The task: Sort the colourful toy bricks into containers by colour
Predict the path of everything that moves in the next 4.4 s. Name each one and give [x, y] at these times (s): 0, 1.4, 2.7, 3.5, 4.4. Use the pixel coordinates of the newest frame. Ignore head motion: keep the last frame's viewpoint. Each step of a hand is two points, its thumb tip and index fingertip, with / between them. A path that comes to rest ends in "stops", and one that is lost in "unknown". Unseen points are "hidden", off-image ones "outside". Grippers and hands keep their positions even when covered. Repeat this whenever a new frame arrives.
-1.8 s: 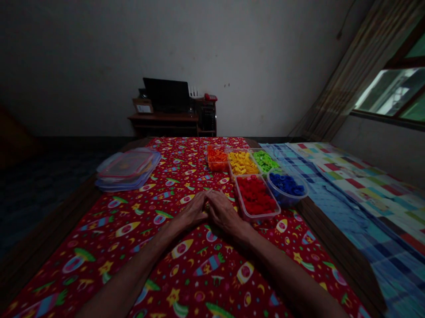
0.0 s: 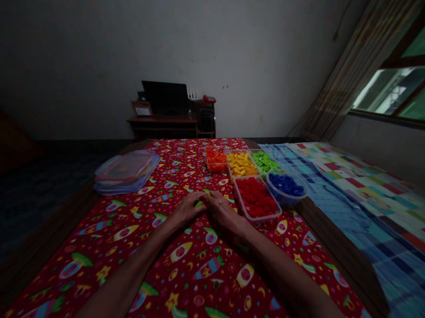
left hand: [206, 206]/[208, 196] [199, 194]/[199, 203] [205, 204]/[206, 191] [195, 193]/[198, 195] [204, 202]/[209, 196]
right hand: [214, 209]/[200, 197] [209, 202]/[208, 202] [206, 204]/[204, 205] [272, 155]/[273, 154] [212, 199]/[211, 197]

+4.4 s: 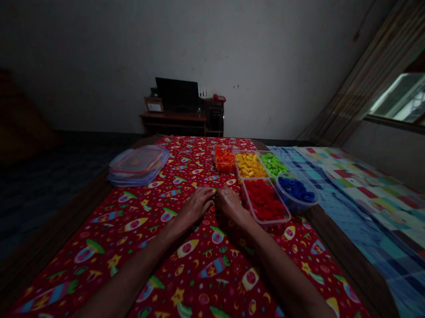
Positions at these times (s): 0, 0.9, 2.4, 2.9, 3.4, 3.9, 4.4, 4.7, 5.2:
bunch of green toy bricks: [217, 204] [217, 204] [217, 204] [219, 203] [221, 202] [225, 196] [228, 191] [230, 187] [234, 187]
left hand: [212, 201]/[217, 195] [207, 198]/[213, 195] [208, 196]/[211, 198] [208, 197]/[212, 199] [216, 206]/[216, 203] [213, 200]/[213, 203] [217, 197]/[218, 200] [220, 198]/[219, 201] [227, 214]/[228, 214]
right hand: [220, 198]/[218, 196] [216, 201]/[212, 202] [279, 160]/[273, 162] [220, 204]/[218, 203] [225, 208]/[221, 205] [224, 208]/[216, 202] [219, 204]/[215, 200] [229, 192]/[228, 198] [235, 191]/[234, 196]

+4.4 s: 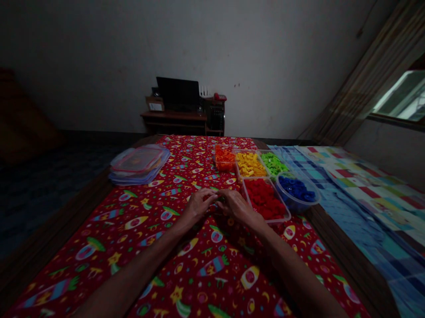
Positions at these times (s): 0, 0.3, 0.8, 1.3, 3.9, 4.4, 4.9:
bunch of green toy bricks: [228, 190] [230, 186] [233, 186] [221, 195] hidden hidden hidden
left hand: [217, 196]/[218, 199] [219, 197]/[219, 200] [227, 213]/[227, 213] [219, 195]/[215, 194] [201, 190]/[205, 193] stops
right hand: [219, 203]/[215, 199] [228, 191]/[228, 197] [235, 190]/[234, 195] [221, 200]/[217, 198] unknown

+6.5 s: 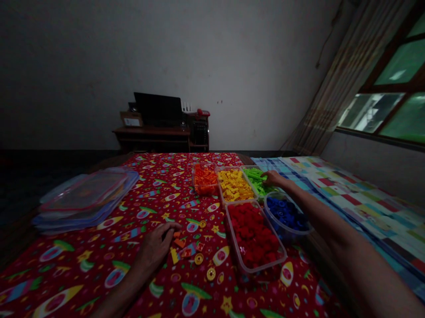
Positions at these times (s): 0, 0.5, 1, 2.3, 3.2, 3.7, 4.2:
right hand: [265, 182]/[262, 177] [269, 191]/[267, 187] [265, 181]/[261, 180] [250, 170]/[246, 170] [262, 178]/[259, 176] [265, 189]/[261, 185] [263, 184]/[259, 187]

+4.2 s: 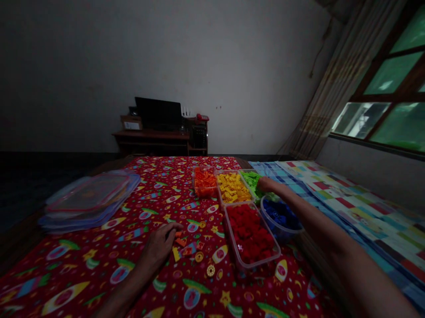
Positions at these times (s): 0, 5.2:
right hand: [260, 187]/[256, 190] [239, 188]/[236, 182]

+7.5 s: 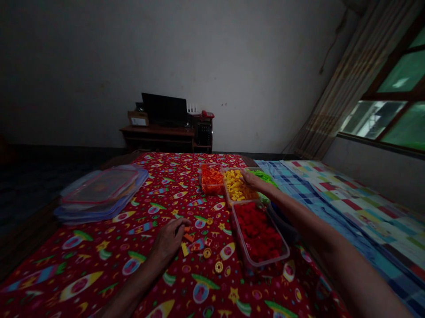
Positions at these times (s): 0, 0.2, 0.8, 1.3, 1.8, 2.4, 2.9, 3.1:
left hand: [184, 226]/[189, 227] [183, 226]/[189, 227] [183, 226]/[190, 227] [184, 226]/[191, 227] [185, 232]/[191, 226] [188, 235]/[191, 235] [187, 237]/[192, 235] [190, 240]/[194, 238]
right hand: [274, 192]/[258, 179] [267, 205]/[254, 191] [232, 190]/[229, 185] [229, 190]/[225, 186] [209, 239]/[212, 242] [200, 250]/[198, 247] [204, 238]/[204, 241] [204, 246]/[198, 239]

